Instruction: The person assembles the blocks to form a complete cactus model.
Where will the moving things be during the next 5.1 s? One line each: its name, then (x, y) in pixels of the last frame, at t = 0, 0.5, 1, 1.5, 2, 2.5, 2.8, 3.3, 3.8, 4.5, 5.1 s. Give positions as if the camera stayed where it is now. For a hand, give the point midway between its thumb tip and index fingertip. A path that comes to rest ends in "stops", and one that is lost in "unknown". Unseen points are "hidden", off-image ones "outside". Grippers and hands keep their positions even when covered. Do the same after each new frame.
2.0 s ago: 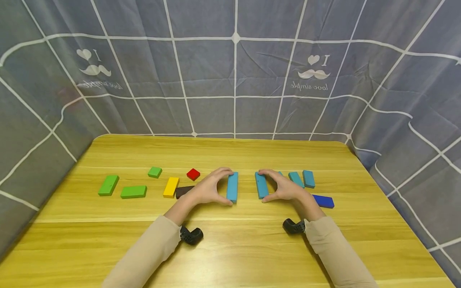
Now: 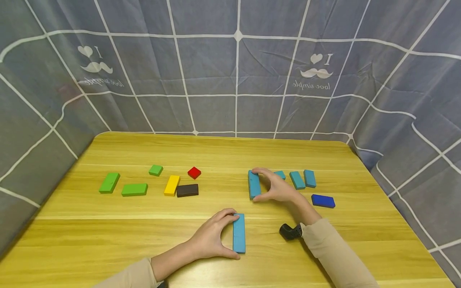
long light blue block: (254, 185) (240, 192) (239, 194) (239, 195) (238, 199) stops
small light blue square block: (280, 174) (280, 174) (280, 174) (280, 174) (280, 174) (280, 174) (280, 174) (280, 174) (280, 174) (278, 174) (251, 171)
left hand: (238, 236) (238, 238) (238, 226) (238, 224) (236, 217) stops
right hand: (250, 185) (236, 193) (234, 195) (236, 189) (236, 194) (235, 195) (235, 194) (237, 191) (271, 170) (277, 175) (249, 172)

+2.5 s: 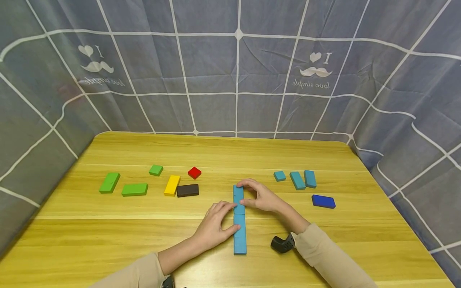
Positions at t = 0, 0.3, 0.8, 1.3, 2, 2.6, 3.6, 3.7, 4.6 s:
small light blue square block: (279, 176) (279, 176) (279, 176) (279, 176) (279, 175) (252, 171) (238, 177) stops
right hand: (235, 195) (235, 194) (238, 191) (272, 170) (277, 175) (250, 172) (237, 176) stops

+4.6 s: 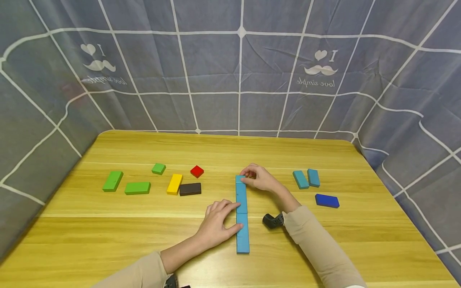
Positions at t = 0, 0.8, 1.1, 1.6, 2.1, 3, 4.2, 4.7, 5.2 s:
dark blue block: (327, 201) (327, 201) (327, 201) (327, 201) (326, 200) (281, 187) (257, 194) stops
right hand: (239, 178) (285, 171) (310, 179) (331, 194) (331, 202) (285, 190) (258, 197) (263, 191) (307, 169)

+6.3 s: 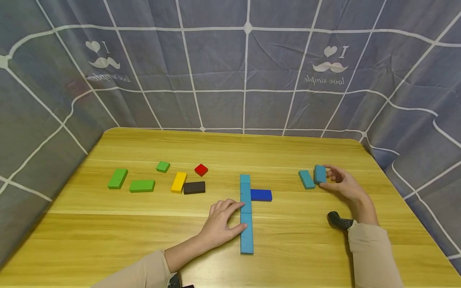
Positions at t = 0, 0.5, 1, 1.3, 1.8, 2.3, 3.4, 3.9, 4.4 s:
medium light blue block: (320, 174) (293, 168) (271, 175) (269, 177) (268, 178) stops
right hand: (321, 175) (294, 169) (271, 176) (268, 178) (269, 177) (269, 178) (289, 168) (307, 177) (304, 174)

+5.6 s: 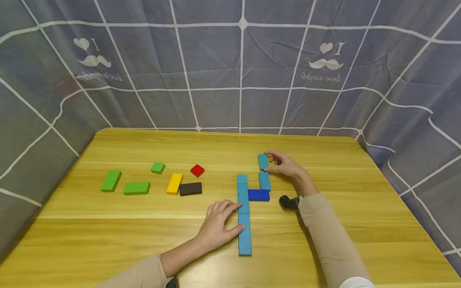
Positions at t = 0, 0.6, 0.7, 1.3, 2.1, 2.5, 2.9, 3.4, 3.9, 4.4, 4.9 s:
yellow block: (174, 183) (174, 183) (174, 183) (174, 183) (174, 183) (174, 183) (174, 183) (174, 183) (174, 183) (174, 181) (198, 162)
left hand: (241, 216) (241, 216) (241, 216) (241, 216) (241, 216) (241, 216) (227, 201) (176, 180) (172, 183) (172, 181) (196, 163)
right hand: (263, 161) (262, 161) (262, 161) (263, 161) (262, 172) stops

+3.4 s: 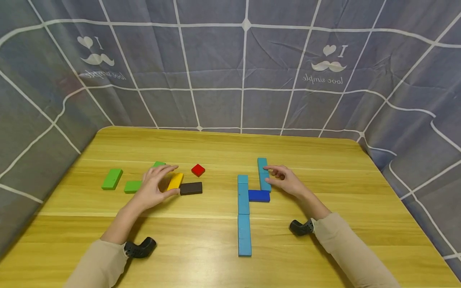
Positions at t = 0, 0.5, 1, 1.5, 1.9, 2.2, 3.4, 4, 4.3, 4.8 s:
yellow block: (175, 182) (175, 183) (175, 181) (199, 162) (223, 158) (232, 158) (242, 163) (243, 165) stops
left hand: (177, 179) (173, 182) (173, 181) (197, 163) (221, 159) (230, 159) (238, 158) (239, 163) stops

